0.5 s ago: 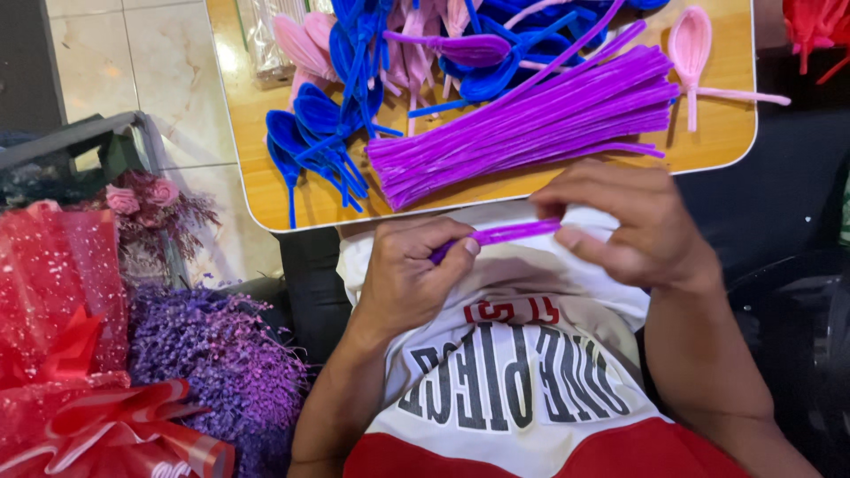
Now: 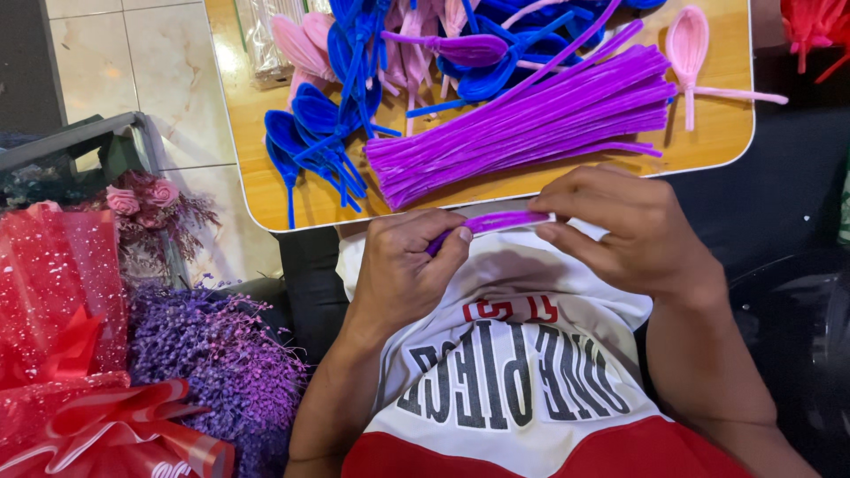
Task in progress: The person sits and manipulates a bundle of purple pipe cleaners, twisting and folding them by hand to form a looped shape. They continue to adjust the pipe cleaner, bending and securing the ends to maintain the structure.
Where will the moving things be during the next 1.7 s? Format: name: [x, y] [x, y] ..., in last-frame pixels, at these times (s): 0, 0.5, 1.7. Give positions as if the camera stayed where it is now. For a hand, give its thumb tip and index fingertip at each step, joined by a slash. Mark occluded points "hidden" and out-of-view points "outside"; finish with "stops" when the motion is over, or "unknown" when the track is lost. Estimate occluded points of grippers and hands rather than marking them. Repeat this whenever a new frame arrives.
folded purple pipe cleaner: [483, 224] [491, 246] [477, 214]
left hand: [467, 226]/[471, 229] [484, 247]/[494, 256] [467, 219]/[472, 206]
right hand: [533, 231]/[530, 208] [502, 222]/[508, 227] [486, 235]/[487, 238]

